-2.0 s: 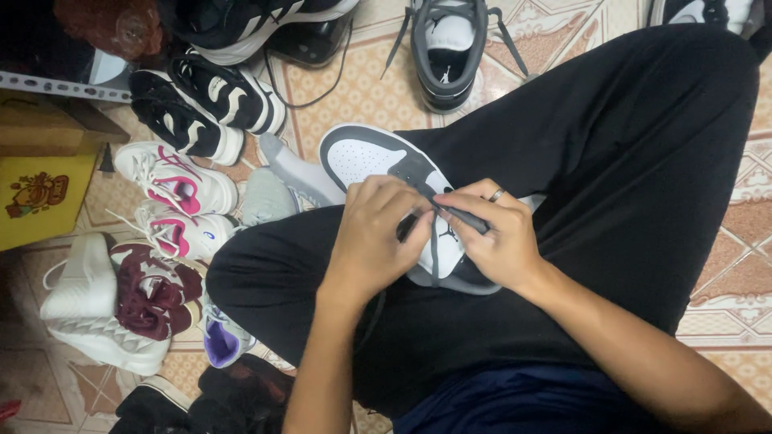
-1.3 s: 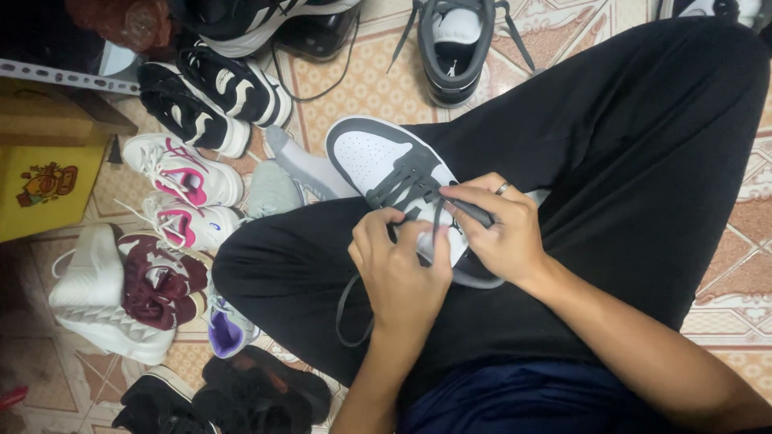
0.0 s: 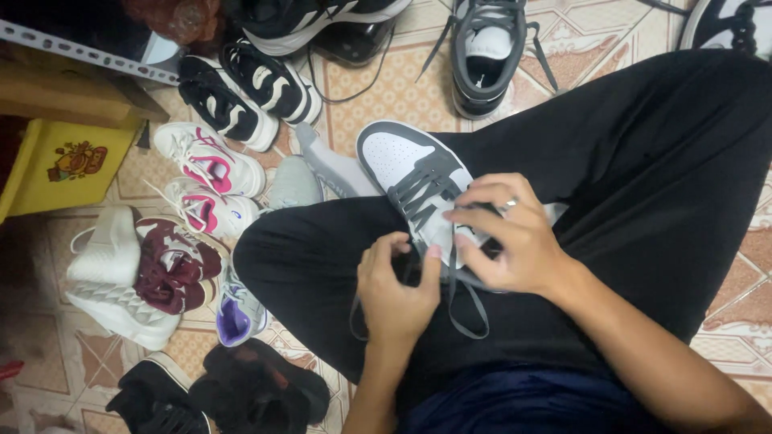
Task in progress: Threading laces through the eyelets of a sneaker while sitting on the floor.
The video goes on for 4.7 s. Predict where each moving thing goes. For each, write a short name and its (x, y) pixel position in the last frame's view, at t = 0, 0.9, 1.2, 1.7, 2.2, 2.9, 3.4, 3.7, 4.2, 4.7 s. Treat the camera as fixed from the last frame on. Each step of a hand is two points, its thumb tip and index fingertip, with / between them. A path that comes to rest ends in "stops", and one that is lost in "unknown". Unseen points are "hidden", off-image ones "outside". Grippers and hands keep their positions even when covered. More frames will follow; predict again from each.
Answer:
grey and white sneaker: (432, 203) (439, 202) (427, 193) (439, 206) (425, 190) (443, 205) (440, 205) (453, 206) (455, 214) (455, 214)
grey shoelace: (434, 219) (432, 205) (421, 211) (428, 204) (416, 214) (541, 147) (590, 159) (754, 116) hidden hidden
left hand: (436, 249)/(407, 237) (434, 259)/(427, 265) (434, 260)/(425, 266) (428, 260)/(422, 266) (434, 261)/(427, 263) (426, 259)/(418, 264) (424, 232)/(413, 210) (452, 214)/(458, 212) (698, 365)/(656, 347) unknown
right hand: (452, 236)/(448, 220) (454, 190)/(450, 177) (423, 224)/(428, 229) (484, 198)/(445, 193) (426, 249)/(425, 233) (693, 38)/(695, 55) outside unknown

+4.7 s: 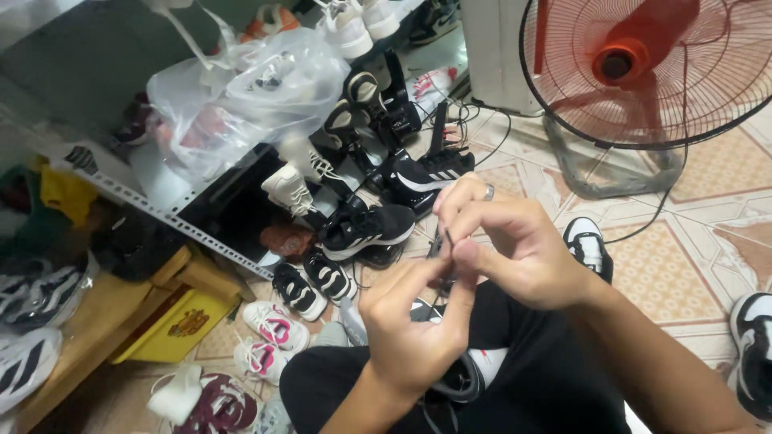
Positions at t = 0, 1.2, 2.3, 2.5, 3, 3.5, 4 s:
grey and white sneaker: (456, 368) (456, 368) (456, 368) (456, 368) (456, 368) (428, 355) (422, 349)
grey shoelace: (449, 247) (302, 326) (400, 303) (405, 303) (407, 316) (398, 340) (399, 340)
left hand: (471, 264)/(461, 259) (270, 329)/(284, 311) (380, 348)/(379, 341) (388, 356)/(386, 356) (394, 367)/(391, 371) (398, 375)/(400, 380) (406, 369)/(411, 370)
right hand: (456, 249)/(449, 262) (316, 326)/(341, 348) (408, 273)/(397, 271) (415, 263)/(404, 263) (416, 271)/(414, 265) (407, 349)/(412, 344) (405, 346)/(415, 345)

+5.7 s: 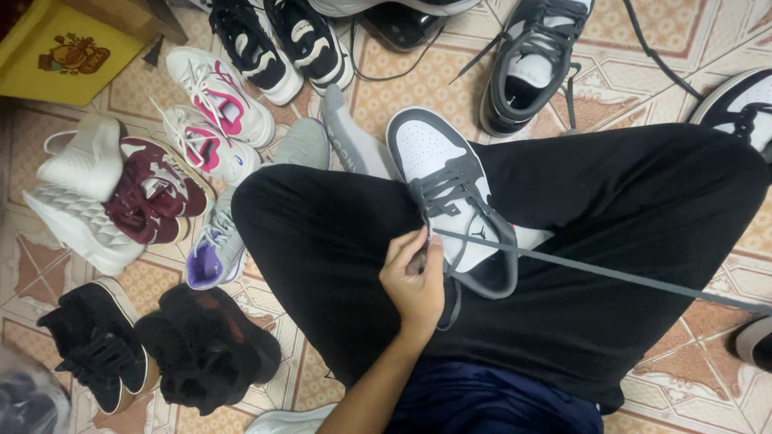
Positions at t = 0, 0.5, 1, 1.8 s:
grey shoelace: hidden (562, 270) (468, 291) (455, 380)
left hand: (435, 240)/(424, 225) (441, 245)/(424, 221) (525, 375)/(516, 369) outside/(503, 398)

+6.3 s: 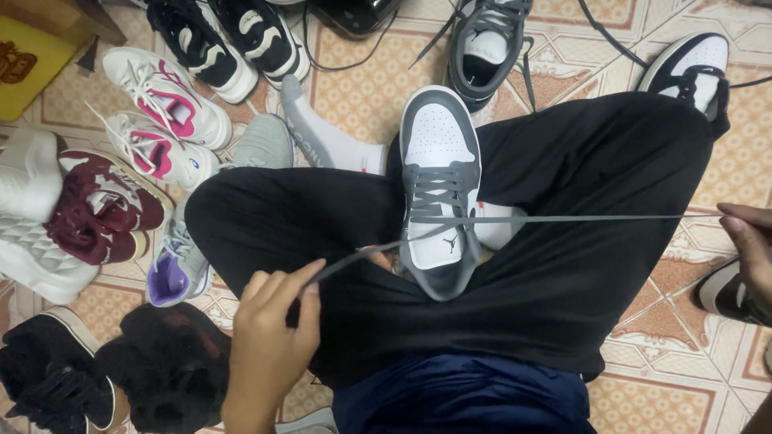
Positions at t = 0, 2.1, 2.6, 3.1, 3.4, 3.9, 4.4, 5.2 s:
grey shoelace: (464, 222) (517, 246) (518, 248) (517, 224) (491, 230) (477, 244) (445, 239) (443, 223)
left hand: (312, 285)/(323, 261) (429, 241)/(435, 239) (436, 241)/(445, 239) (405, 222)/(408, 216) (402, 223)/(395, 223) (407, 255)/(401, 249) (380, 263)/(378, 270) (411, 237)/(405, 240)

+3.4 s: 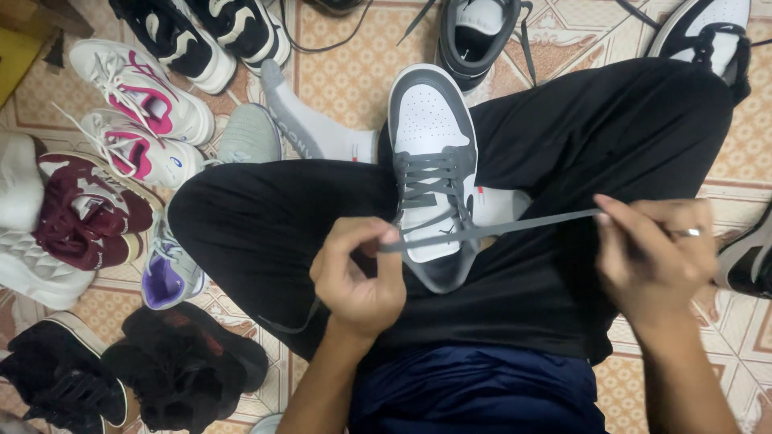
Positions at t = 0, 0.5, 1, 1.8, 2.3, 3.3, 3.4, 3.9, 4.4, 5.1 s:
grey shoelace: (489, 230) (474, 245) (441, 240) (439, 218) (456, 211) (445, 215) (444, 215) (438, 215) (442, 230) (444, 235)
left hand: (391, 232)/(384, 232) (398, 267)/(392, 259) (369, 279)/(368, 283) (404, 240)/(398, 244) (464, 227)/(462, 223) (455, 230)/(461, 229) (454, 231)/(458, 235) (443, 254)/(448, 254) (401, 364)/(399, 374) (361, 429)/outside
right hand: (609, 203)/(603, 199) (577, 191)/(570, 187) (517, 206)/(522, 196) (487, 203)/(492, 200) (484, 215)/(491, 212) (466, 229)/(477, 216) stops

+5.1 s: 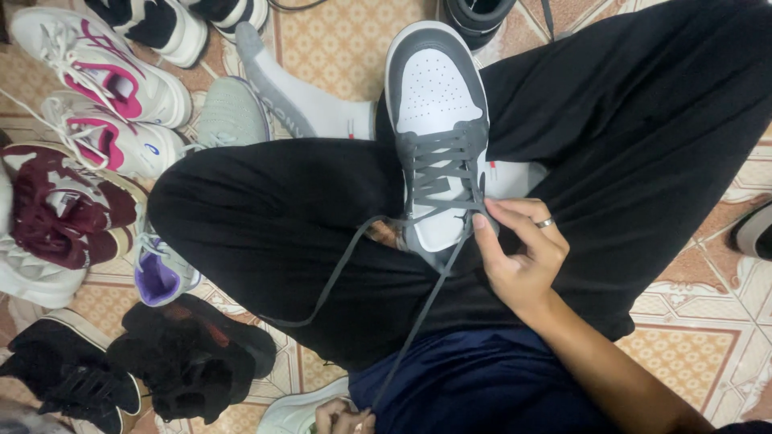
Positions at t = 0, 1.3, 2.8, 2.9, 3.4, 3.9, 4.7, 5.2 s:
grey shoelace: (446, 217) (408, 224) (435, 212) (440, 199) (455, 190) (452, 190) (437, 191) (453, 225)
left hand: (369, 412)/(364, 422) (378, 251)/(382, 249) (300, 261)/(300, 252) (316, 244)/(313, 232) (382, 209)/(382, 214) (390, 212)/(389, 221) (419, 229)/(407, 218) (420, 230)/(414, 218)
right hand: (479, 214)/(488, 204) (421, 213)/(424, 208) (532, 171)/(537, 178) (542, 165)/(545, 174) (527, 148)/(535, 151) (518, 152)/(528, 152) (426, 225)/(427, 221) (485, 250)/(490, 261)

